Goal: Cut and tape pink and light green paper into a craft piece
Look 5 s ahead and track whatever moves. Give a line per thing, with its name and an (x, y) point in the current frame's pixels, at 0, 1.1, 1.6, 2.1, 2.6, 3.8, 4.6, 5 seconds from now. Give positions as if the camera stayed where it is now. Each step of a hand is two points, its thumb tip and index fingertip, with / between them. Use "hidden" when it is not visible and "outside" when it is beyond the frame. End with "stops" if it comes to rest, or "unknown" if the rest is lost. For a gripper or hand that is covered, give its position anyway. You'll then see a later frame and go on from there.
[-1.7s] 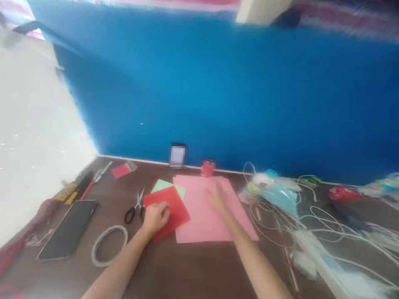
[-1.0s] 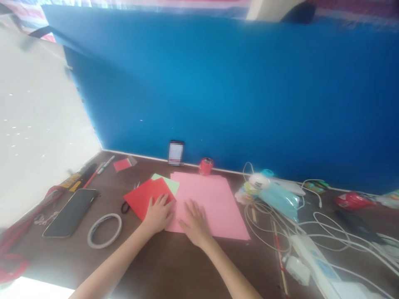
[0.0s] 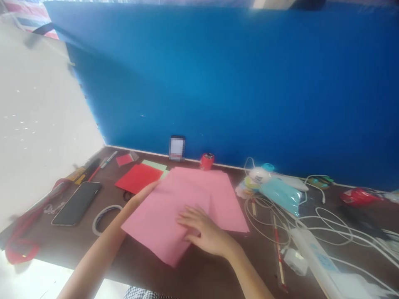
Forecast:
large pink paper sheet: (168, 218) (181, 213) stops
light green paper square: hidden hidden hidden (162, 180) (161, 180) (185, 191) stops
left hand: (162, 183)/(166, 185) (175, 209)/(179, 193) (159, 192)/(163, 187) (156, 186)/(156, 186) (155, 185)/(155, 185) (173, 205)/(178, 207) (172, 202)/(176, 202) (168, 200)/(175, 197)
right hand: (186, 235)/(177, 218) (203, 204)/(203, 192) (200, 203)/(200, 194) (201, 204)/(201, 195) (200, 205)/(200, 196) (198, 205)/(192, 202) (195, 208)/(189, 205) (195, 208)/(188, 205)

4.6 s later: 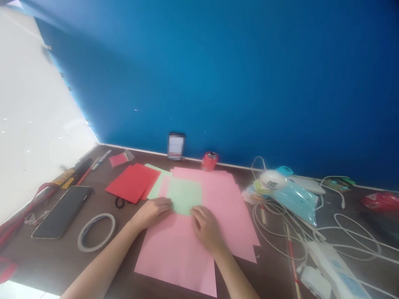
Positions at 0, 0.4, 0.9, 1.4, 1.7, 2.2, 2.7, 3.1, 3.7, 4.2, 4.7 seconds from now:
left hand: (169, 211)/(173, 210) (165, 208)/(172, 204) (162, 205)/(168, 203) (163, 204)/(169, 202) (166, 209)/(172, 207) (164, 208)/(172, 205) (163, 207)/(168, 205) (161, 205)/(167, 204) (159, 203)/(164, 204) (165, 208)/(170, 198) (167, 209)/(171, 209)

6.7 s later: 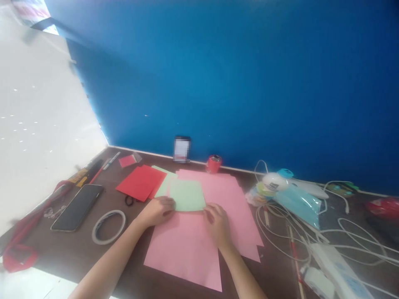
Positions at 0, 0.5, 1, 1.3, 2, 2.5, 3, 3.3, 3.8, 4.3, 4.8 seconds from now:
light green paper square: (188, 196) (187, 199) (189, 204) (189, 204) (189, 204) (189, 205) (189, 204) (189, 204) (188, 204) (190, 204) (192, 205)
left hand: (171, 209)/(173, 214) (171, 208)/(173, 211) (174, 211)/(172, 214) (173, 214)/(170, 217) (174, 214)/(169, 218) (172, 215)/(171, 214) (174, 219)/(182, 219) (175, 216)/(181, 216) (174, 212)/(178, 214) stops
right hand: (206, 212)/(203, 210) (200, 215)/(201, 214) (196, 218)/(197, 225) (197, 221)/(199, 227) (192, 222)/(197, 227) (192, 222)/(197, 225) (192, 221)/(197, 225) (191, 222)/(195, 221) (195, 222)/(190, 219) (194, 223)/(190, 222) (199, 221)/(192, 222)

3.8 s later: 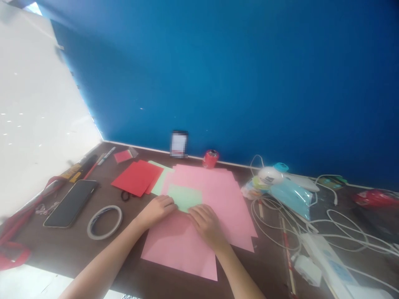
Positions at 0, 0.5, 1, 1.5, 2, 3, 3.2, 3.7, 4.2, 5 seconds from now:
light green paper square: (185, 198) (187, 198) (190, 199) (191, 197) (198, 187) (192, 189) (193, 189) (189, 187) (188, 192) (186, 194)
left hand: (172, 207)/(175, 208) (171, 206)/(176, 207) (171, 206)/(176, 207) (176, 210)/(182, 210) (181, 205)/(176, 191) (186, 208)/(185, 197) (186, 206)/(182, 194) (182, 202)/(179, 193) (178, 196)/(179, 197) (175, 195)/(177, 195)
right hand: (192, 215)/(187, 213) (191, 217)/(187, 216) (196, 214)/(189, 215) (194, 208)/(188, 208) (199, 204)/(191, 202) (194, 206)/(190, 204) (193, 206)/(190, 203) (195, 205)/(191, 205) (198, 205)/(195, 204) (200, 203)/(197, 201)

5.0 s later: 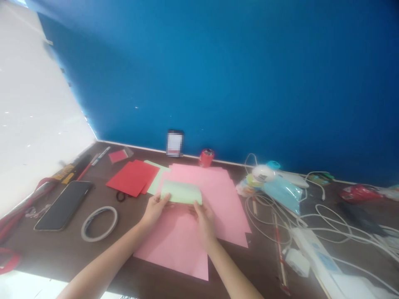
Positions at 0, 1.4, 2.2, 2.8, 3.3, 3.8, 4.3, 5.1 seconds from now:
left hand: (171, 194)/(173, 194) (180, 203)/(179, 196) (174, 196)/(178, 199) (165, 189)/(174, 191) (169, 194)/(172, 196) (174, 198)/(172, 190) (174, 199)/(172, 200) (164, 188)/(170, 192)
right hand: (195, 201)/(192, 199) (186, 204)/(185, 198) (195, 202)/(192, 204) (201, 201)/(196, 203) (201, 202)/(196, 203) (199, 201)/(194, 204) stops

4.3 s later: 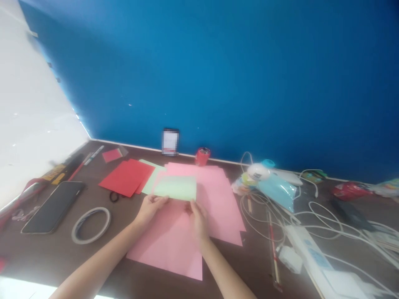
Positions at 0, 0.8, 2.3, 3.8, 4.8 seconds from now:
left hand: (168, 198)/(167, 199) (159, 188)/(165, 191) (172, 201)/(174, 201) (172, 221)/(176, 207) (172, 223)/(171, 206)
right hand: (192, 201)/(188, 204) (193, 201)/(188, 206) (185, 201)/(184, 212) (187, 206)/(185, 196) (190, 205)/(190, 194)

